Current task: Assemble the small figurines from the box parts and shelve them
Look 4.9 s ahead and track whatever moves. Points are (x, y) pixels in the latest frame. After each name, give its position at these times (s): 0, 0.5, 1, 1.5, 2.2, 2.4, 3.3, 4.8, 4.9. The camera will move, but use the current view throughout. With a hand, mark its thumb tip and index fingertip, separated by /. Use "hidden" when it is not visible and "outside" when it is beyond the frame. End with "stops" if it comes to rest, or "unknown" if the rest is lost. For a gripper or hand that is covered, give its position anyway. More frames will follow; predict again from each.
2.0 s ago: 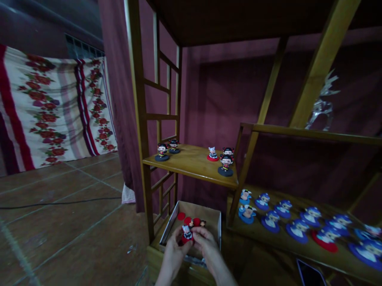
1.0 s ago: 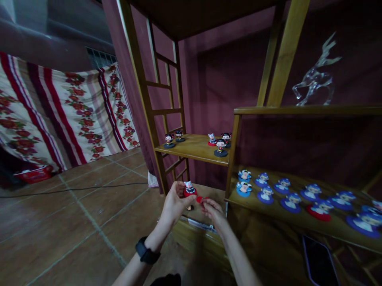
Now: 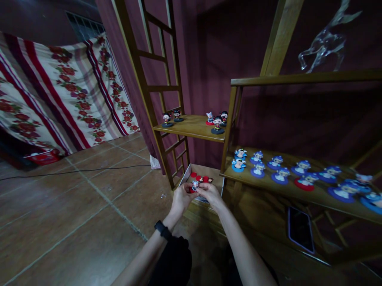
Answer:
white-haired figurine on red base: (195, 186) (195, 183) (194, 186) (193, 186) (192, 185) (192, 183) (199, 186) (182, 125) (194, 117)
left hand: (200, 195)/(194, 187) (201, 193)/(196, 186) (201, 192)/(194, 187) (198, 191)/(195, 184) (198, 190)/(194, 184) (198, 189)/(192, 183) (199, 193)/(199, 185) (184, 128)/(180, 124) (195, 122)/(191, 117)

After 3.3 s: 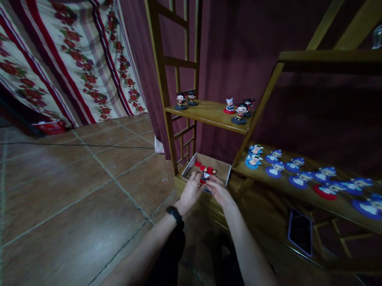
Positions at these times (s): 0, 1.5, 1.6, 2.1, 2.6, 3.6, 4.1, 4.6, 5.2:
white-haired figurine on red base: (204, 176) (197, 109) (210, 102) (209, 105) (209, 105) (211, 104) stops
red round base: hidden hidden hidden hidden hidden hidden hidden (206, 164) (199, 170)
left hand: (206, 184)/(206, 176) (203, 112)/(198, 107) (215, 106)/(210, 100) (215, 111)/(211, 107) (215, 110)/(213, 101) unknown
right hand: (206, 182)/(206, 176) (203, 174)/(201, 170) (205, 174)/(204, 169) (210, 173)/(208, 169) (212, 174)/(210, 170) (210, 175)/(208, 173) (215, 174)/(215, 172) unknown

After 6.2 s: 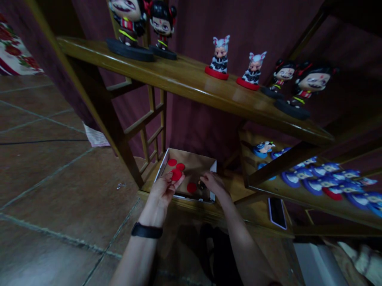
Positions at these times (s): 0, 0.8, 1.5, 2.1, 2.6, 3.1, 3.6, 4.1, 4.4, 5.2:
red round base: (177, 175) (177, 177) (175, 181) (172, 181) (170, 180) (167, 181) (178, 181) (190, 183) (190, 183) outside
small black-haired figurine: (202, 184) (196, 167) (191, 170) (192, 170) (191, 171) (189, 171) (182, 171) (190, 173) (189, 173) (208, 220)
left hand: (173, 174)/(172, 171) (178, 175)/(180, 172) (183, 174)/(182, 174) (183, 173)/(182, 174) (183, 173)/(182, 175) (182, 174)/(182, 176) (181, 175)/(179, 174) (187, 177)/(184, 175) (186, 177)/(184, 176) (207, 238)/(205, 218)
right hand: (201, 177)/(201, 177) (197, 171)/(199, 165) (190, 173)/(195, 166) (190, 173)/(195, 166) (189, 174)/(195, 167) (187, 174)/(190, 169) (188, 178)/(188, 171) (190, 178)/(191, 176) (190, 178)/(190, 177) (213, 235)/(209, 215)

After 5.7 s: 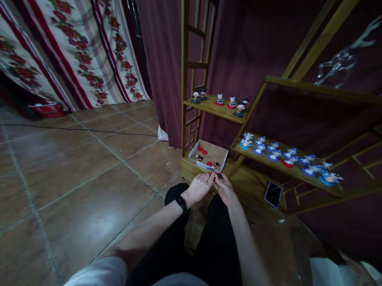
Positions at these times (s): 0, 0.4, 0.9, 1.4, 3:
small black-haired figurine: (218, 176) (217, 174) (209, 166) (209, 164) (212, 158)
left hand: (212, 183)/(216, 174) (210, 181)/(215, 172) (210, 169)/(211, 168) (210, 168)/(208, 167) (212, 162)/(210, 160)
right hand: (216, 179)/(218, 173) (214, 179)/(216, 172) (213, 170)/(212, 165) (211, 167)/(211, 165) (212, 162)/(215, 162)

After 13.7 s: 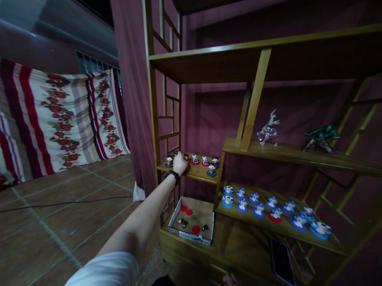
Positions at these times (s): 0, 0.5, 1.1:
left hand: (187, 162)/(183, 156) (188, 163)/(183, 155) (176, 227)/(178, 222)

